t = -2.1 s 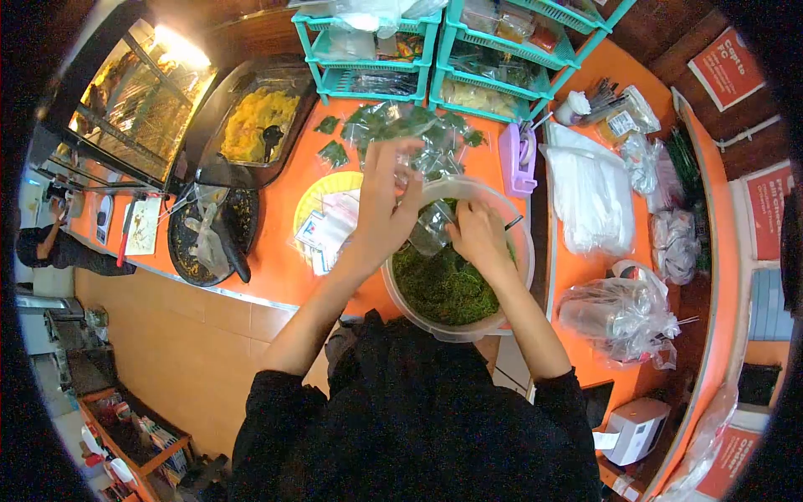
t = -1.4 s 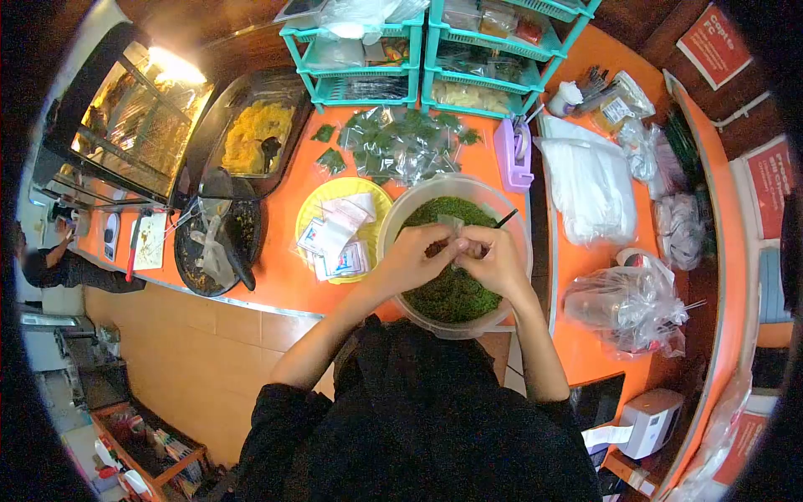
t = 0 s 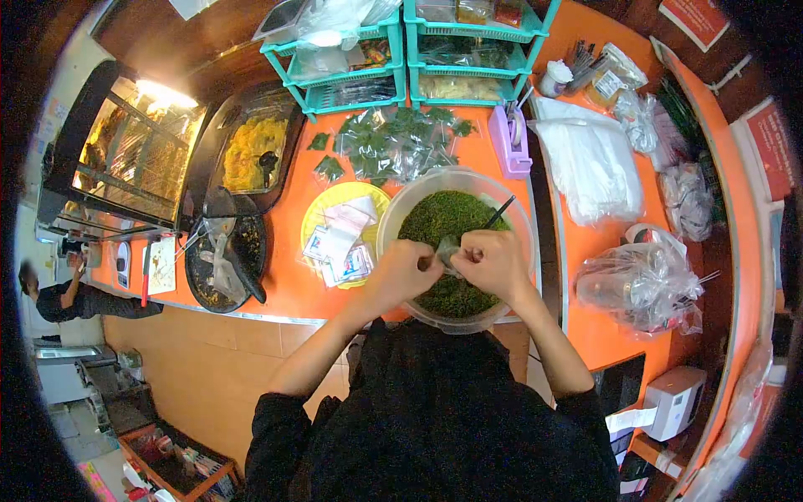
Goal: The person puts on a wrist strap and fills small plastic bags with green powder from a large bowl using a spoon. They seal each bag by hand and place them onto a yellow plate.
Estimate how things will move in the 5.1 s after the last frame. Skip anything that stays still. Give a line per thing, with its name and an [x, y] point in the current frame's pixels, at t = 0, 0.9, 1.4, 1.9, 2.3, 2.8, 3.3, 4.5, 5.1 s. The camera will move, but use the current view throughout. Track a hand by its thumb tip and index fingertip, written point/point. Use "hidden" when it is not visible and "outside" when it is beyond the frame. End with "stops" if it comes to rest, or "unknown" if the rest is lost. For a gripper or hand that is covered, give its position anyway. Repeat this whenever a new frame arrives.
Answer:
black spoon: [497, 215] [481, 229] [441, 250] [489, 210] [499, 226] [493, 246] stops
small clear zip bag: [447, 254] [422, 223] [389, 221] [427, 234] [437, 232] [447, 237] [438, 239] [448, 214] [462, 202]
left hand: [438, 270]/[435, 266] [440, 234]/[426, 195] [405, 231]/[399, 195] [432, 250]/[427, 197] [453, 249]/[438, 215] [436, 237]/[434, 229] [417, 235]/[426, 226] [413, 207]/[420, 198] [421, 193]/[433, 184]
right hand: [462, 253]/[468, 252] [496, 224]/[489, 216] [450, 239]/[446, 234] [505, 218]/[506, 212] [497, 241]/[494, 209] [459, 237]/[466, 232] [452, 243]/[459, 235] [510, 234]/[515, 228] [488, 202]/[495, 189]

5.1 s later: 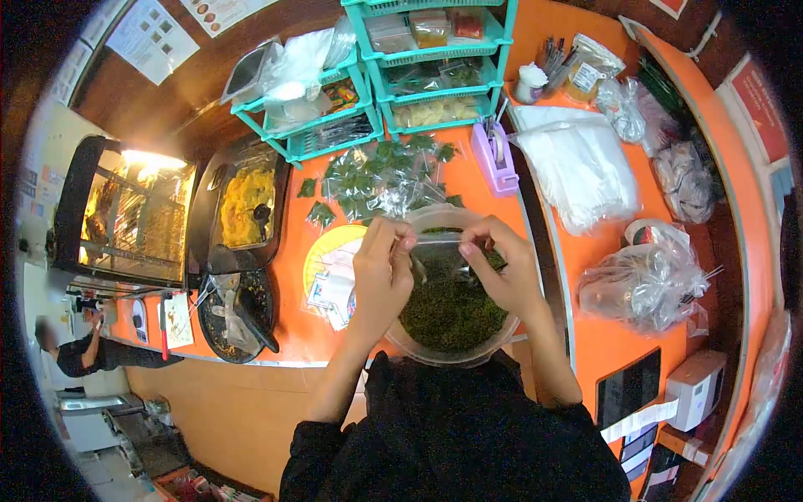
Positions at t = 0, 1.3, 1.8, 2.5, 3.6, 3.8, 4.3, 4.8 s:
pack of small zip bags: [331, 284] [344, 267] [336, 281] [382, 301] [324, 272] [333, 275] [328, 290] [328, 290]
thin stack of clear zip bags: hidden hidden hidden hidden [423, 248] [416, 266] [411, 266] [422, 260]
left hand: [398, 247]/[407, 238] [362, 279]/[332, 263] [361, 289]/[324, 251] [396, 320]/[369, 257] [349, 290]/[315, 257] [349, 288]/[321, 264] [375, 258]/[366, 236] [419, 269]/[417, 265]
right hand: [463, 249]/[468, 235] [452, 282]/[453, 281] [375, 277]/[376, 261] [408, 303]/[384, 280] [436, 251]/[439, 238] [427, 250]/[431, 240] [429, 264]/[436, 254] [438, 294]/[439, 289]

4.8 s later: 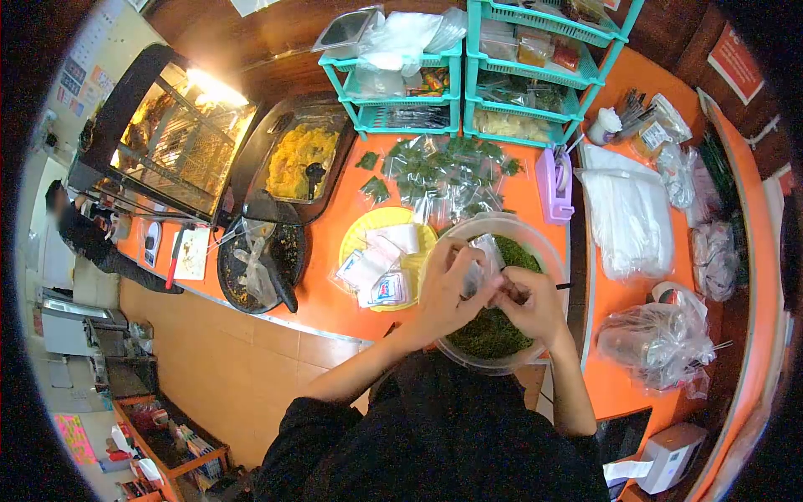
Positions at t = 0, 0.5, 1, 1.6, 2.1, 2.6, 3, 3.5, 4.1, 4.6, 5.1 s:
black spoon: [561, 286] [561, 286] [561, 286] [561, 286] [561, 286] [543, 299] [551, 296] [542, 303] [531, 303] [528, 299] [498, 271]
small clear zip bag: [479, 279] [483, 296] [485, 299] [490, 301] [494, 288] [471, 275] [470, 277] [466, 270] [466, 282] [478, 297] [490, 301]
left hand: [487, 268]/[486, 264] [483, 313]/[483, 311] [483, 323]/[477, 323] [486, 322]/[479, 318] [491, 324]/[494, 269] [484, 288]/[477, 249] [482, 290]/[475, 256] [475, 284]/[484, 252] [474, 302]/[476, 262] [492, 312]/[485, 278] [479, 300]/[477, 290]
right hand: [492, 297]/[493, 292] [482, 314]/[488, 311] [490, 321]/[497, 316] [494, 308]/[506, 318] [518, 290]/[519, 284] [546, 292]/[545, 284] [562, 295]/[553, 281] [548, 293]/[541, 283] [548, 304]/[547, 298] [546, 313]/[549, 289] [503, 303]/[511, 298]

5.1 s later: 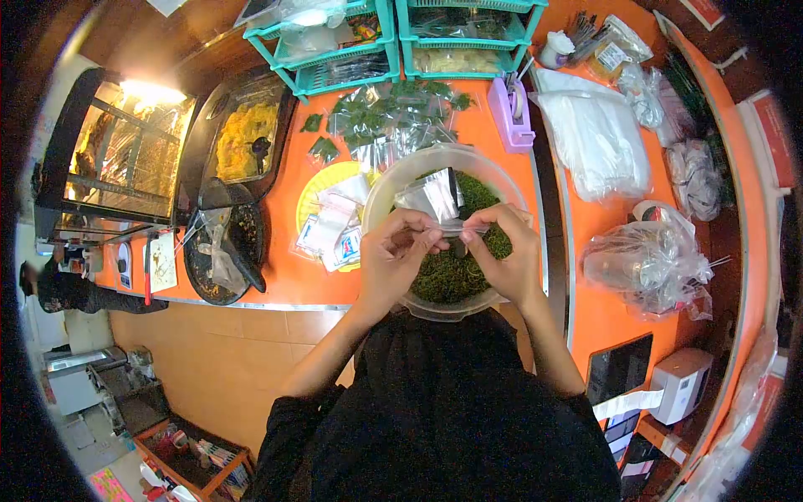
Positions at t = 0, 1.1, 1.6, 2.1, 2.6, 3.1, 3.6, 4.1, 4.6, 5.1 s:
small clear zip bag: [450, 233] [431, 235] [399, 167] [383, 131] hidden hidden hidden hidden hidden hidden
small clear zip bag: hidden hidden hidden hidden [407, 146] [454, 173] [459, 212] [463, 198] [453, 217] [439, 192]
left hand: [437, 234]/[433, 224] [429, 237]/[427, 231] [382, 151]/[379, 144] [385, 158]/[383, 146] [376, 134]/[383, 134] [425, 179]/[424, 162] [461, 187]/[460, 190] [455, 226]/[448, 231] [441, 228]/[437, 197] [443, 212]/[436, 168]
right hand: [466, 234]/[473, 226] [439, 239]/[446, 233] [502, 225]/[505, 219] [482, 223]/[486, 225] [466, 189]/[470, 182] [491, 193]/[492, 187] [460, 223]/[465, 227] [457, 227]/[465, 225] [473, 214]/[478, 210] [463, 193]/[460, 182]

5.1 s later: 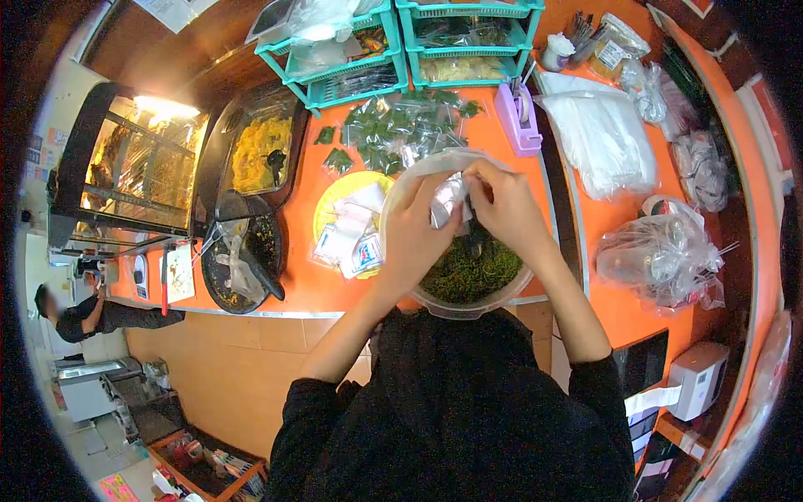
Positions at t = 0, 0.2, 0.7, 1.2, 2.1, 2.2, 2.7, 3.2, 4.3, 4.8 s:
black spoon: [474, 226] [476, 222] [490, 225] [494, 231] [502, 222] [516, 203] stops
small clear zip bag: [452, 195] [427, 196] [419, 203] [425, 219] [455, 233] [461, 234] [463, 238] [464, 242] hidden hidden
left hand: [457, 214]/[448, 171] [441, 205]/[423, 169] [432, 215]/[416, 185] [437, 237]/[429, 199] [478, 243]/[457, 215] [479, 246]/[460, 218] [448, 231]/[448, 224] [456, 240]/[459, 233] [458, 204]/[454, 201] [458, 232]/[455, 236]
right hand: [474, 194]/[471, 184] [475, 198]/[462, 193] [514, 225]/[501, 213] [513, 226]/[515, 224] [498, 246]/[495, 225] [480, 244]/[482, 226] [476, 237]/[481, 231] [470, 243]/[478, 235] [459, 233]/[463, 230] [463, 238]/[469, 235]

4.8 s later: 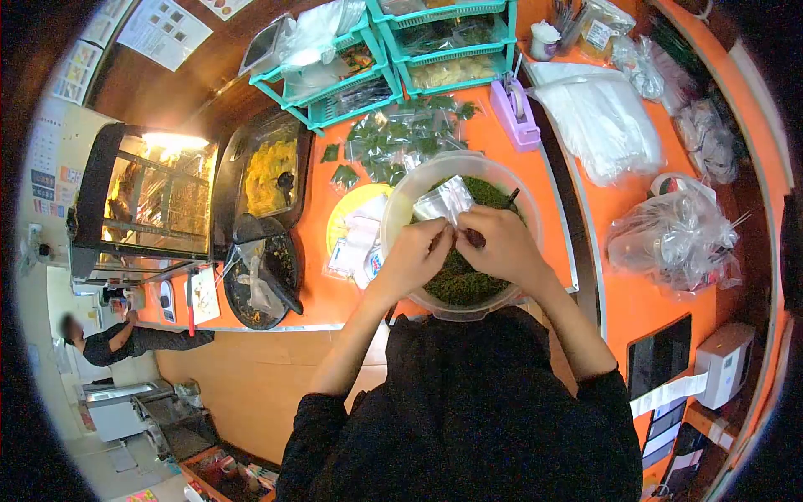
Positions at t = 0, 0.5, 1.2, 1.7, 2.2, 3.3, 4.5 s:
black spoon: [512, 198] [512, 198] [491, 227] [466, 241] [488, 228] [481, 222] [474, 198]
small clear zip bag: [453, 222] [450, 225] [423, 215] [406, 213] [422, 231] [436, 244] [443, 246]
left hand: [452, 234]/[451, 239] [442, 241]/[432, 216] [440, 224]/[424, 188] [424, 229]/[404, 189] [433, 246]/[422, 208] [443, 255]/[432, 207] [423, 234]/[426, 230]
right hand: [456, 240]/[464, 237] [467, 220]/[469, 213] [509, 216]/[502, 209] [485, 236]/[471, 232] [508, 225]/[507, 222] [511, 226]/[507, 217] [461, 238]/[467, 230]

